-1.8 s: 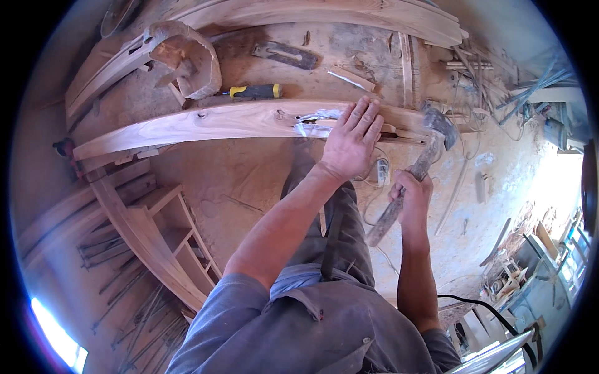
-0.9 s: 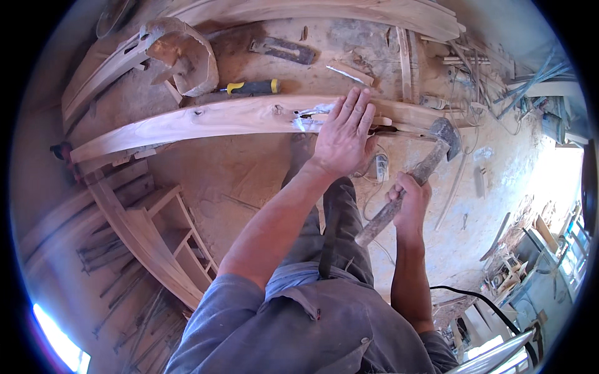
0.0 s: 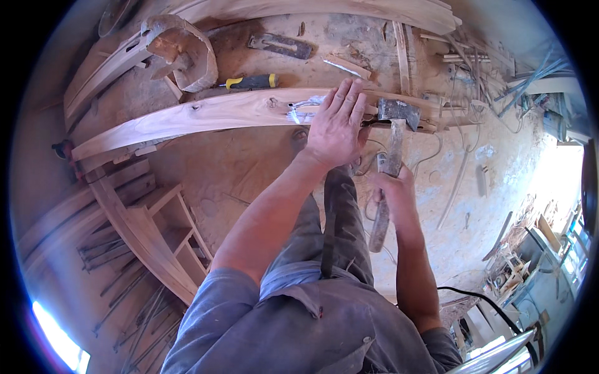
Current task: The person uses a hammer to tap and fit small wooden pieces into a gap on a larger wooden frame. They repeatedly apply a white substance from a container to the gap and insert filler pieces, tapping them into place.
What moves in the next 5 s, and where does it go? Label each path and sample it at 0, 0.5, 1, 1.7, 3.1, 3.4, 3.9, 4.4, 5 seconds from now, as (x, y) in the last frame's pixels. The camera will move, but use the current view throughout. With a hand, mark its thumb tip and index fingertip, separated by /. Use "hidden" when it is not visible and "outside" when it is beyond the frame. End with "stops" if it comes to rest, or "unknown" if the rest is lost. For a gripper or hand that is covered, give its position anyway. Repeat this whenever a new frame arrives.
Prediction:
hammer with wooden handle: (392, 162) (402, 164) (407, 163) (392, 153) (405, 137) (389, 144) (391, 155) (386, 168) (369, 155)
left hand: (366, 130)/(362, 93) (362, 131)/(361, 94) (336, 125)/(343, 94) (339, 124)/(355, 102) (342, 126)/(343, 122) (341, 128)/(343, 124) (342, 130)/(346, 123) (309, 115)/(304, 93) (294, 111)/(285, 89)
right hand: (373, 175)/(380, 174) (381, 169)/(387, 170) (389, 163)/(392, 168) (378, 167)/(379, 161) (406, 165)/(415, 157) (396, 169)/(403, 157) (389, 177)/(399, 165) (377, 190)/(388, 182) (361, 170)/(370, 165)

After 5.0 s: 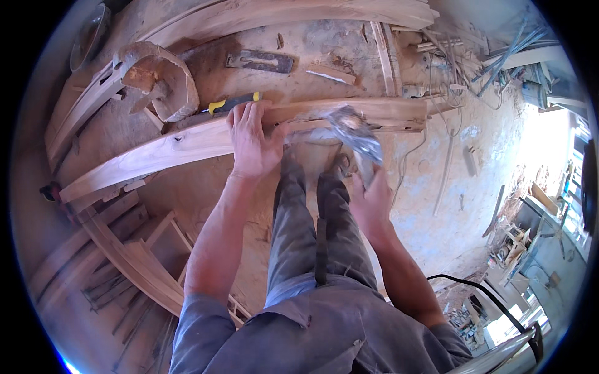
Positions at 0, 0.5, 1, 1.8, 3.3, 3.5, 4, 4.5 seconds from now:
hammer with wooden handle: (363, 162) (354, 157) (373, 161) (353, 162) (366, 149) (357, 151) (333, 161) (374, 187)
left hand: (282, 128)/(271, 107) (253, 147)/(248, 104) (261, 140)/(259, 101) (260, 136)/(253, 107) stops
right hand: (357, 177)/(366, 171) (345, 179)/(356, 173) (347, 181)/(362, 174) (330, 181)/(346, 176) (350, 172)/(366, 165) (346, 171)/(361, 163) (325, 172)/(338, 164) (327, 170)/(340, 165)

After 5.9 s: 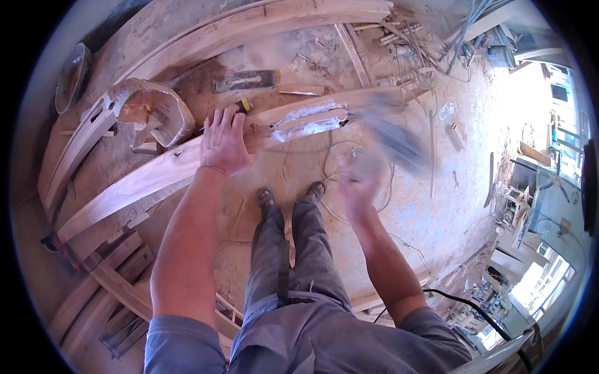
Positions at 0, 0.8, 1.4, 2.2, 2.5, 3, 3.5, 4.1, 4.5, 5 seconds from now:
hammer with wooden handle: (374, 161) (336, 148) (367, 143) (308, 149) (309, 153) (323, 146) (324, 141) (359, 83) (343, 64) (339, 64)
right hand: (335, 158)/(350, 149) (331, 170)/(343, 161) (348, 163)/(360, 157) (315, 178)/(323, 167) (319, 182)/(325, 171) (331, 176)/(339, 167) (335, 172)/(345, 161) (374, 113)/(377, 104) (365, 74)/(361, 67) (313, 95)/(306, 93)

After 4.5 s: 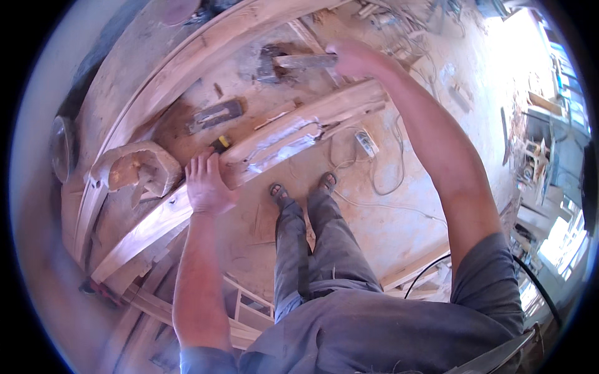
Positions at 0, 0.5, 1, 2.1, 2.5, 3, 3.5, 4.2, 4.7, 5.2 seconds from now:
thin wooden filler strip: (274, 117) (274, 117) (276, 117) (271, 98) (317, 148) (295, 149) (279, 137) (300, 137) (313, 132) (278, 137)
left hand: (236, 178)/(219, 156) (237, 175)/(223, 158) (243, 180)/(227, 157) (237, 176)/(220, 155) (235, 180)/(219, 148) (290, 152)/(288, 137) (296, 146)/(304, 140) (280, 149)/(282, 143) (293, 139)/(295, 137) (300, 149)/(305, 146)
right hand: (339, 69)/(334, 60) (287, 108)/(280, 106) (301, 99)/(301, 100) (299, 102)/(306, 102) (306, 164)/(299, 169) (293, 143)/(289, 149) (316, 160)/(315, 160) (336, 157)/(332, 151) (347, 157)/(344, 150) (349, 156)/(348, 151)

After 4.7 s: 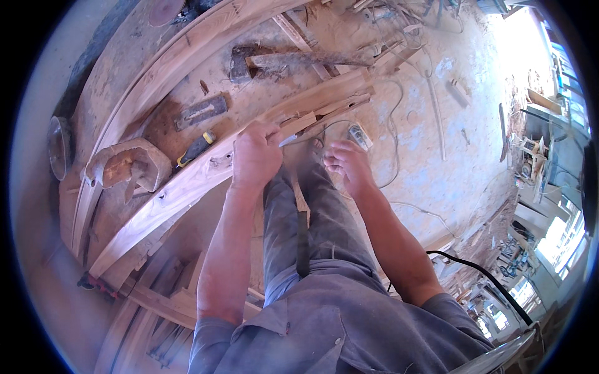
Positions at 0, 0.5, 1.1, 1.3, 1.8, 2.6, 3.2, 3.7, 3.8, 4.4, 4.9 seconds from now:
hammer with wooden handle: (290, 59) (290, 59) (290, 59) (291, 61) (315, 54) (377, 50) (383, 15) (347, 6) outside (302, 47) (293, 54)
thin wooden filler strip: (293, 127) (258, 133) (245, 133) (226, 116) (231, 99) (292, 56) (292, 55) (292, 53) (292, 53) (259, 77) (251, 98)
left hand: (276, 134)/(278, 132) (282, 143)/(288, 140) (237, 142)/(236, 135) (211, 137)/(212, 133) (218, 115)/(223, 118) (284, 67)/(280, 73) (291, 72)/(282, 73) (295, 72)/(286, 74) (294, 72)/(286, 74) (255, 98)/(249, 85) (245, 119)/(239, 105)
right hand: (334, 151)/(331, 144) (335, 150)/(335, 145) (373, 99)/(372, 89) (348, 64)/(342, 46) (364, 57)/(362, 50) (386, 74)/(393, 70) (359, 43)/(359, 31) (355, 35)/(361, 26) (358, 30)/(363, 19) (317, 63)/(326, 57) (270, 92)/(260, 88)

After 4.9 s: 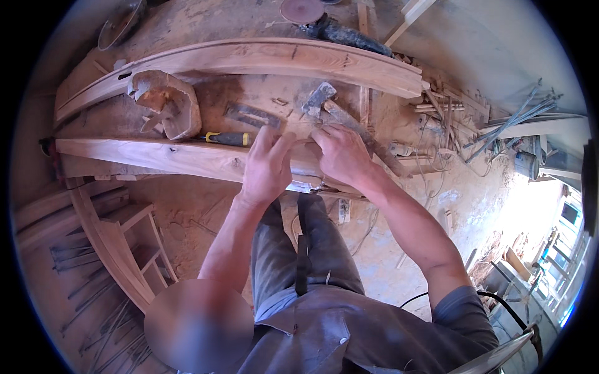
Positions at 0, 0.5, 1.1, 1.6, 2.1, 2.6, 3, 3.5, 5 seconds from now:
hammer with wooden handle: (348, 122) (348, 122) (348, 122) (348, 122) (348, 122) (348, 122) (348, 122) (350, 123) (300, 124)
thin wooden filler strip: (303, 139) (309, 141) (339, 185) (322, 184) (330, 189) (326, 189) (326, 192) (276, 184) (156, 147)
wooden glue applicator stick: (154, 121) (154, 121) (154, 121) (154, 121) (154, 121) (154, 121) (154, 121) (154, 121) (142, 118)
left hand: (287, 151)/(291, 138) (302, 137)/(298, 145) (286, 131)/(288, 120) (308, 185)/(312, 186) (314, 188)/(317, 193) (309, 196)/(316, 195) (307, 198)/(314, 198) (280, 191)/(283, 189) (157, 155)/(153, 154)
right hand: (319, 146)/(314, 136) (316, 142)/(317, 141) (343, 185)/(346, 182) (363, 186)/(376, 176) (366, 180)/(383, 172) (369, 184)/(399, 174) (370, 188)/(396, 175) (370, 141)/(376, 124) (164, 136)/(157, 115)

